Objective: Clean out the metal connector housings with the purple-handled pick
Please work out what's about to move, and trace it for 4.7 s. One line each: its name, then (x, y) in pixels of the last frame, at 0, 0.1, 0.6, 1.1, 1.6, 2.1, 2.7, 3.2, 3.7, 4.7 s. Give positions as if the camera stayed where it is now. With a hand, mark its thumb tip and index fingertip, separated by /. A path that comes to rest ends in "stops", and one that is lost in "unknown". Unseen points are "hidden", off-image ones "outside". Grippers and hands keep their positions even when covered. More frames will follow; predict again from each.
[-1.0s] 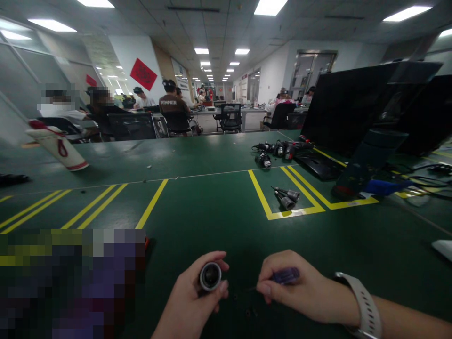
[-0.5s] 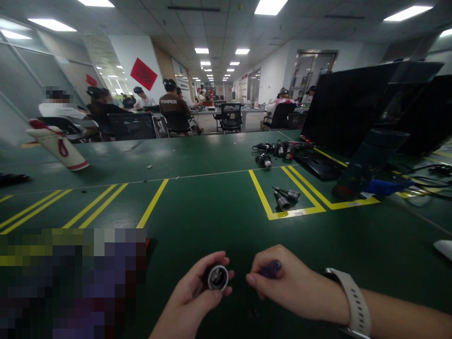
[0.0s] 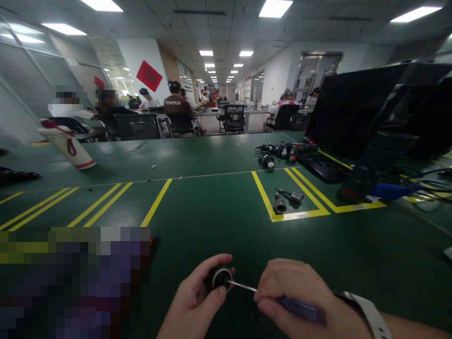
metal connector housing: (222, 280) (222, 282) (223, 287) (224, 288) (229, 294) (233, 306) (235, 305) (227, 283) stops
purple-handled pick: (282, 300) (273, 317) (247, 310) (251, 317) (298, 275) (293, 292) (295, 304) (291, 301) (271, 322) (280, 287)
left hand: (228, 284)/(231, 259) (229, 286)/(232, 262) (230, 285)/(235, 265) (231, 285)/(236, 266) (238, 290)/(240, 272) (243, 304)/(245, 278) (243, 306)/(245, 279) (233, 281)/(233, 267) (228, 280)/(235, 265) (226, 283)/(231, 262)
right hand: (261, 302)/(258, 312) (256, 319)/(249, 325) outside outside (269, 277)/(280, 297) (265, 295)/(278, 316) (270, 309)/(288, 325) (270, 299)/(270, 319) (253, 319)/(248, 331) (256, 297)/(274, 315)

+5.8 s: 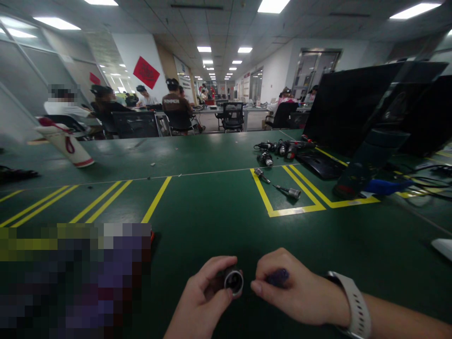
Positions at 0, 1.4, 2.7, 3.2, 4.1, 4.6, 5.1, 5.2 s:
metal connector housing: (233, 282) (229, 276) (230, 289) (225, 274) (225, 229) (229, 246) (231, 251) (231, 251)
purple-handled pick: (273, 279) (283, 302) (250, 308) (292, 305) (266, 224) (271, 250) (272, 258) (267, 253)
left hand: (238, 287)/(238, 263) (231, 280)/(230, 263) (223, 282)/(241, 269) (224, 274)/(233, 255) (235, 231)/(230, 228) (237, 241)/(236, 249) (241, 246)/(236, 255) (240, 245)/(235, 254)
right hand: (253, 284)/(268, 302) (264, 298)/(260, 317) outside (270, 295)/(263, 311) (272, 216)/(269, 226) (270, 248)/(262, 258) (264, 257)/(256, 269) (262, 249)/(256, 261)

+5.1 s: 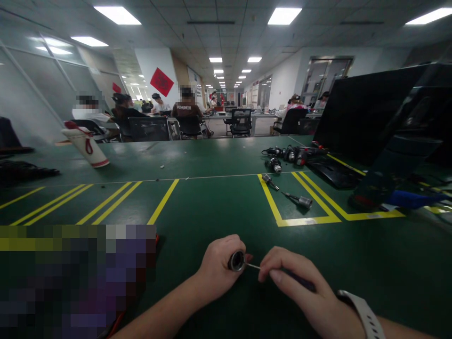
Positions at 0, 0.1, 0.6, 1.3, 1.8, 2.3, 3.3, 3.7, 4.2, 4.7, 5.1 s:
purple-handled pick: (282, 273) (277, 266) (277, 266) (276, 264) (277, 266) (279, 271) (282, 270) (280, 269) (279, 270) (282, 275) (281, 269)
right hand: (274, 271)/(265, 284) (271, 261)/(264, 275) (271, 261)/(266, 275) (273, 257)/(268, 267) (274, 261)/(270, 272) (275, 266)/(272, 280) (276, 267)/(273, 284) (277, 261)/(272, 271) (277, 266)/(272, 279) (276, 271)/(271, 287) (278, 265)/(274, 279)

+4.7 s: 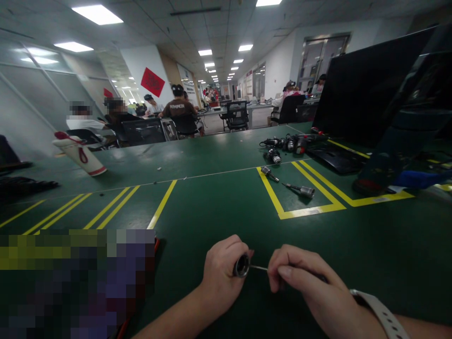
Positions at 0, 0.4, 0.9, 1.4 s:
purple-handled pick: (285, 272) (284, 266) (280, 262) (280, 263)
right hand: (279, 269)/(275, 285) (281, 262)/(277, 278) (280, 256)/(277, 267) (277, 255)/(274, 266)

